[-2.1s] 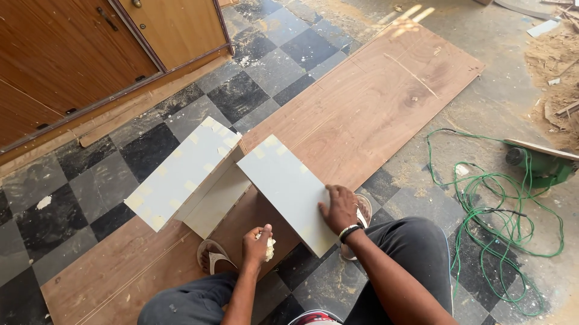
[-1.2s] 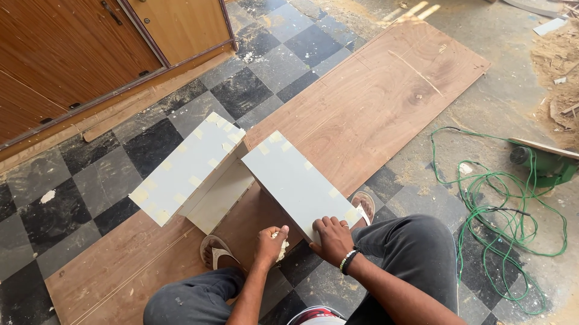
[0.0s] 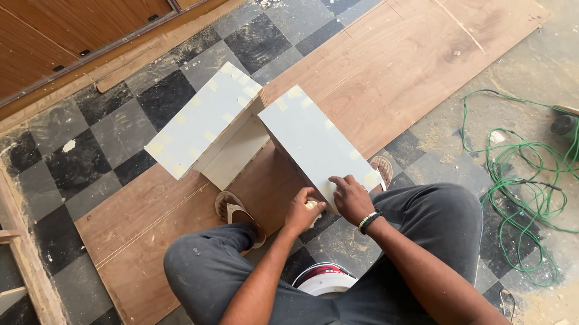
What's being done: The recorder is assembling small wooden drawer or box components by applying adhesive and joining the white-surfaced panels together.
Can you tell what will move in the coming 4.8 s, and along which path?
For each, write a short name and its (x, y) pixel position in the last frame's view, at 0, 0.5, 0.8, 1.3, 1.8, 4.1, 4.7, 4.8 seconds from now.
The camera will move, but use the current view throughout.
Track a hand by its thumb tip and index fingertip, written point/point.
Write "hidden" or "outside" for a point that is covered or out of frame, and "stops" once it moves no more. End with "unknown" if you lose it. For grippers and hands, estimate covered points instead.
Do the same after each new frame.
wooden drawer box with white front panel: (315, 151) (319, 147) (318, 146) (321, 150) (319, 149) (328, 157) (312, 146) (312, 148)
crumpled wad of masking tape: (313, 209) (319, 209) (319, 208) (320, 211) (326, 201) hidden (314, 206) (315, 209)
left hand: (324, 204)/(314, 192) (329, 197)/(320, 191) (329, 197)/(324, 196) (331, 202)/(326, 200) (334, 200)/(327, 181) (299, 206)/(297, 203) (315, 186)/(317, 196) (323, 190)/(320, 204)
right hand: (337, 194)/(332, 178) (332, 190)/(333, 184) (334, 188)/(334, 179) (334, 182)/(337, 182) (336, 179)/(339, 178) (360, 176)/(361, 175) (348, 212)/(345, 190) (348, 210)/(344, 190)

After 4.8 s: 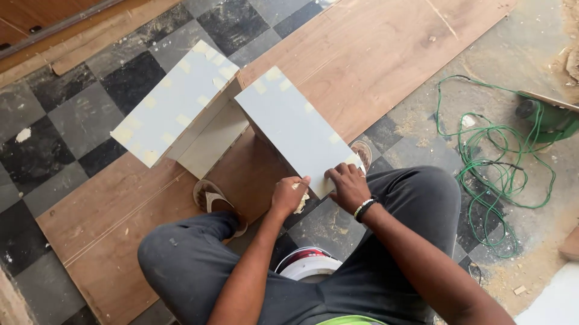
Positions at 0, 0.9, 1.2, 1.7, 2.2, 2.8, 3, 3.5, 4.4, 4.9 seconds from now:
wooden drawer box with white front panel: (295, 133) (292, 130) (293, 132) (294, 131) (299, 142) (297, 154) (297, 157) (285, 164) (289, 161) (288, 159)
crumpled wad of masking tape: (299, 195) (305, 194) (304, 193) (303, 194) (310, 194) (293, 203) (282, 204) (238, 186) (261, 189) (259, 188)
left hand: (307, 175)/(304, 189) (317, 191)/(308, 196) (315, 191)/(306, 194) (312, 194)/(306, 194) (316, 194)/(316, 182) (306, 209)/(299, 205) (299, 206)/(289, 203) (243, 174)/(238, 179) (273, 190)/(258, 184) (274, 190)/(254, 182)
right hand: (332, 194)/(328, 175) (330, 197)/(330, 191) (331, 198)/(327, 188) (331, 192)/(329, 189) (327, 186)/(331, 186) (324, 196)/(319, 184) (323, 208)/(311, 186) (289, 219)/(282, 197) (290, 215)/(284, 201) (281, 198)/(285, 195)

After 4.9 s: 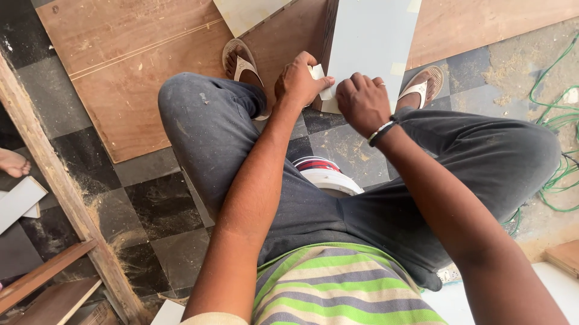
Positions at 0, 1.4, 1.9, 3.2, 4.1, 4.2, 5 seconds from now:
crumpled wad of masking tape: (317, 73) (327, 79) (328, 80) (329, 78) (344, 82) (343, 81) (334, 70)
left hand: (333, 81)/(313, 64) (341, 79)/(335, 79) (339, 83)/(331, 80) (339, 80)/(332, 77) (361, 85)/(355, 82) (362, 82)/(355, 79) (351, 70)/(344, 70)
right hand: (338, 94)/(344, 93) (345, 116)/(351, 96) (339, 124)/(346, 107) (345, 113)/(350, 111) (333, 146)/(334, 139) (343, 132)/(335, 134) (367, 111)/(367, 107)

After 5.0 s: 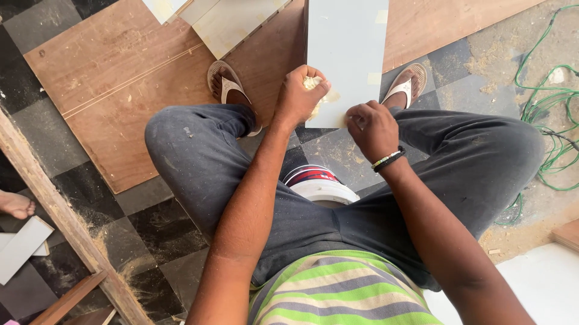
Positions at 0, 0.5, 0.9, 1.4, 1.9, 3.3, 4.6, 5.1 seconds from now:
wooden drawer box with white front panel: (346, 56) (344, 56) (342, 55) (343, 53) (343, 49) (342, 55) (346, 43) (337, 42)
crumpled wad of masking tape: (312, 85) (313, 88) (315, 88) (315, 88) (317, 88) (312, 89) (310, 99) (283, 81)
left hand: (329, 83)/(322, 83) (328, 87)/(320, 87) (330, 89)/(322, 89) (330, 87)/(322, 87) (330, 89)/(323, 85) (330, 93)/(320, 87) (304, 66)/(310, 78) (290, 70)/(289, 60)
right hand: (350, 120)/(350, 116) (351, 113)/(354, 109) (348, 106)/(352, 107) (344, 113)/(353, 103) (340, 124)/(345, 124) (336, 120)/(341, 114) (331, 125)/(325, 113) (373, 67)/(369, 69)

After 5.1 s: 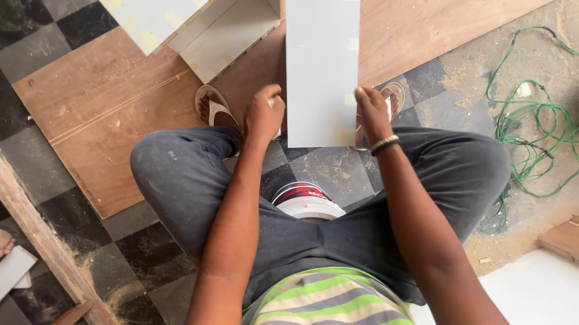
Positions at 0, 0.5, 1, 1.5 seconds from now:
wooden drawer box with white front panel: (322, 68) (335, 73) (345, 33) (329, 45)
crumpled wad of masking tape: (272, 107) (277, 115) (279, 122) (280, 124)
left hand: (278, 96)/(277, 87) (287, 110)/(285, 101) (263, 91)/(272, 100) (281, 100)/(282, 108)
right hand: (357, 90)/(354, 91) (353, 93)/(340, 99) (361, 58)/(345, 55) (343, 67)/(335, 73)

